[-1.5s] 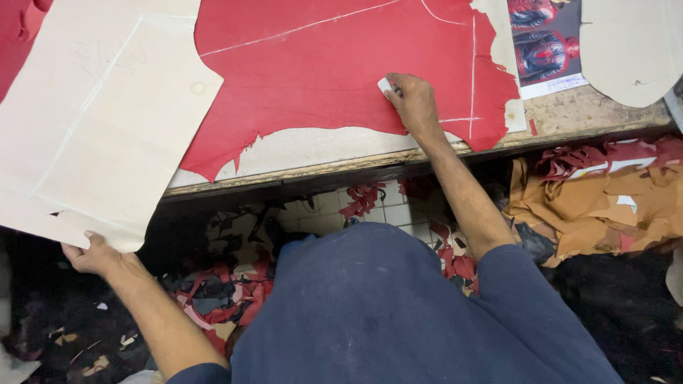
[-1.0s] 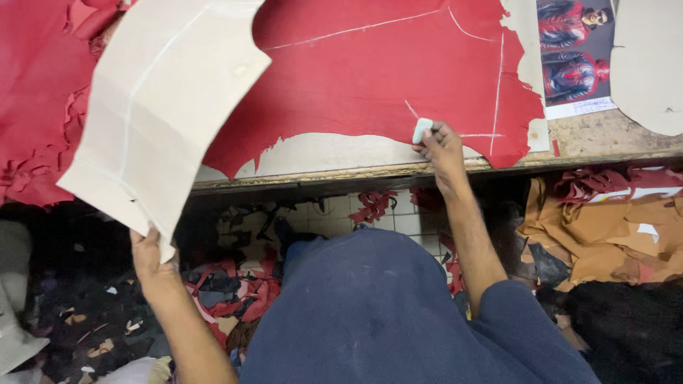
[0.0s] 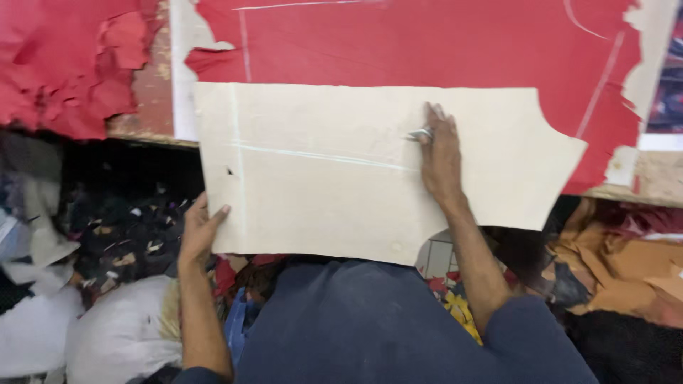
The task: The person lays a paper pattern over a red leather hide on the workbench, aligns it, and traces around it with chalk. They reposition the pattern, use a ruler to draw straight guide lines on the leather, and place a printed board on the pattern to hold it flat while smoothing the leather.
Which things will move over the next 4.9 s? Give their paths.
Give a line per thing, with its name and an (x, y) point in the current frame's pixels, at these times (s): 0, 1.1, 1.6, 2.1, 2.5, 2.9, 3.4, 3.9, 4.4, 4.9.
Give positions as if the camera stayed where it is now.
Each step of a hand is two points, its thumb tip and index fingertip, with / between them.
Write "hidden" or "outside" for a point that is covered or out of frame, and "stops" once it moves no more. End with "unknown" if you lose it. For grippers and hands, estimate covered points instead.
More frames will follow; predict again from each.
cream jacket-body paper pattern: (368, 171) (401, 123) (400, 114) (403, 119) (413, 120) (409, 118) (399, 83) (408, 78) (400, 65) (395, 50)
white tailor's chalk: (418, 134) (470, 60) (451, 51) (439, 58) (437, 61) (434, 58) (411, 24) (298, 49) (279, 35) (279, 34)
left hand: (228, 208)/(225, 191) (266, 101)/(240, 82) (272, 91)/(258, 75) (277, 92)/(280, 90) (298, 116)/(288, 95) (302, 116)/(288, 93) (287, 86)/(268, 66) (299, 85)/(282, 72) (298, 92)/(278, 69) (306, 92)/(286, 68)
right hand: (423, 134)/(429, 109) (473, 59)/(475, 57) (453, 46)/(455, 40) (444, 55)/(444, 47) (442, 57)/(440, 49) (440, 55)/(439, 46) (417, 19)/(415, 12) (309, 55)/(282, 25) (282, 37)/(267, 9) (281, 35)/(267, 11)

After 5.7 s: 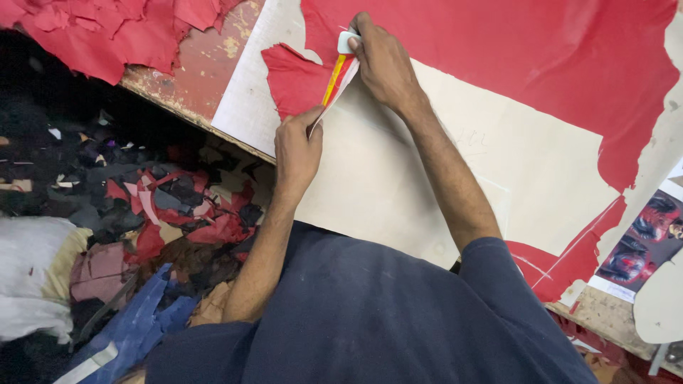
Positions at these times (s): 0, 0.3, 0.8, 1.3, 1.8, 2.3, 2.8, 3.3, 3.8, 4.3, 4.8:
cream jacket-body paper pattern: (465, 158) (463, 165) (417, 171) (411, 176) (423, 198) (461, 201) (457, 123) (523, 55) (522, 67) (509, 56) (501, 42)
white tailor's chalk: (347, 42) (350, 44) (328, 95) (320, 91) (347, 92) (489, 197) (439, 245) (418, 207) (444, 199) (452, 206) (454, 207)
left hand: (319, 122)/(320, 105) (326, 135)/(325, 110) (353, 138)/(346, 129) (354, 139)/(350, 131) (346, 130)/(340, 119) (289, 72)/(291, 70) (289, 5)/outside outside outside (368, 25)/outside (337, 77)/(340, 8)
right hand: (353, 37)/(359, 33) (355, 39)/(362, 32) (338, 102)/(333, 87) (326, 98)/(325, 87) (350, 100)/(354, 88) (495, 201)/(497, 199) (444, 249)/(445, 244) (418, 210)/(438, 200) (449, 205)/(479, 194) (467, 209)/(486, 193) (468, 201)/(490, 197)

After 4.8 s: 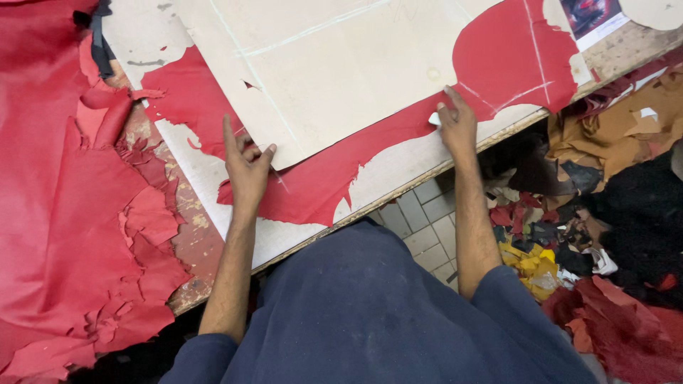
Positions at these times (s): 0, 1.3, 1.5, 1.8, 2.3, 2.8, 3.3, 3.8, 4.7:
cream jacket-body paper pattern: (318, 37) outside stops
white tailor's chalk: (435, 118) hidden hidden hidden hidden hidden (554, 53) (489, 72) (498, 81)
long steel ruler: outside outside outside outside outside outside (406, 109) (395, 119) (401, 119)
right hand: (438, 104)/(447, 84) (644, 60)/(624, 63) outside outside outside outside (548, 25)/(542, 37) (491, 55)/(482, 67) (497, 69)/(481, 70)

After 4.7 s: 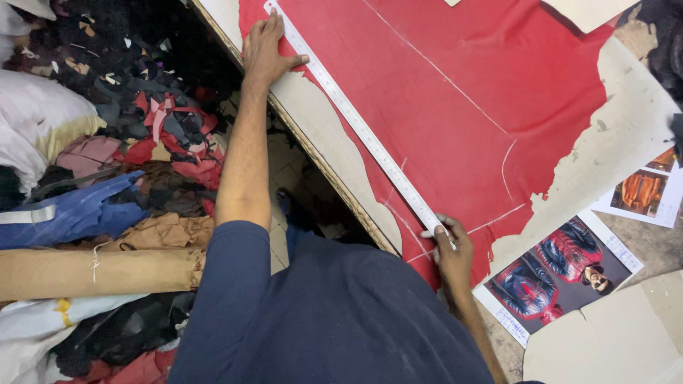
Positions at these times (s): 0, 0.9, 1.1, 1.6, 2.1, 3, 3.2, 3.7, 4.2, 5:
white tailor's chalk: (428, 234) (435, 232) (471, 236) (427, 179) (434, 214) (432, 211) (434, 211) (415, 157) (393, 145) hidden
long steel ruler: (361, 126) (356, 118) (352, 112) (347, 105) (349, 108) (347, 104) (347, 102) (348, 104) (351, 104) (324, 80)
left hand: (316, 61)/(281, 2) (320, 77)/(279, 8) (323, 77)/(280, 8) (326, 75)/(282, 7) (326, 73)/(281, 11) (324, 72)/(281, 12) (325, 73)/(281, 12) (327, 72)/(280, 10) (330, 74)/(281, 12) (325, 76)/(290, 24)
right hand: (439, 226)/(436, 215) (446, 225)/(444, 214) (456, 234)/(471, 227) (431, 188)/(436, 168) (428, 214)/(438, 204) (426, 212)/(437, 204) (427, 211)/(437, 202) (412, 165)/(416, 152) (397, 152)/(395, 140) outside

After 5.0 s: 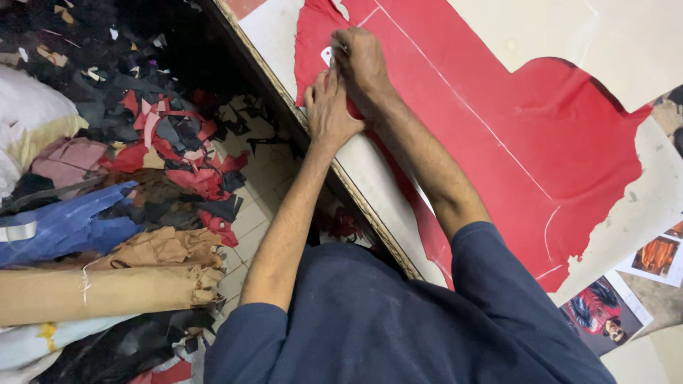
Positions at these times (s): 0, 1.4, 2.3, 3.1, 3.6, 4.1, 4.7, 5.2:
long steel ruler: (368, 126) (411, 188) (422, 201) (580, 237) (672, 353) (650, 368) stops
left hand: (370, 120)/(340, 67) (386, 178)/(405, 172) (399, 199)/(416, 195) (478, 335)/(526, 327) outside (429, 353)/(432, 349) (365, 239)/(382, 250) (379, 231)/(394, 254)
right hand: (330, 44)/(333, 38) (500, 316)/(512, 305) (442, 271)/(456, 261) (523, 322)/(518, 313) outside (411, 246)/(453, 219) (424, 215)/(479, 215) (477, 259)/(525, 290)

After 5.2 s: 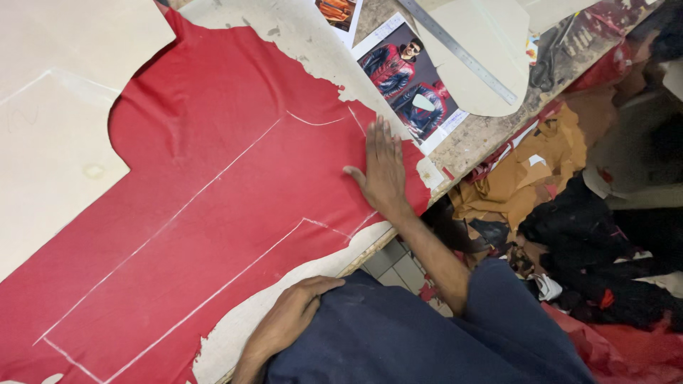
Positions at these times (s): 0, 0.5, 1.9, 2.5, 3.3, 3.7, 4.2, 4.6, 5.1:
chalk-marked red leather hide: (203, 197) (203, 197) (203, 197) (204, 197) (201, 201) (239, 264) (248, 268) (238, 273) (231, 274)
left hand: (315, 303)/(339, 282) (320, 299)/(346, 280) (251, 253)/(257, 237) outside outside outside outside outside (4, 351)/outside
right hand: (344, 172)/(373, 128) (370, 204)/(385, 173) (378, 198)/(378, 180) (389, 162)/(407, 135) (411, 118)/(407, 109) (466, 192)/(464, 177) (440, 243)/(441, 236) (383, 257)/(379, 234) (311, 241)/(290, 199)

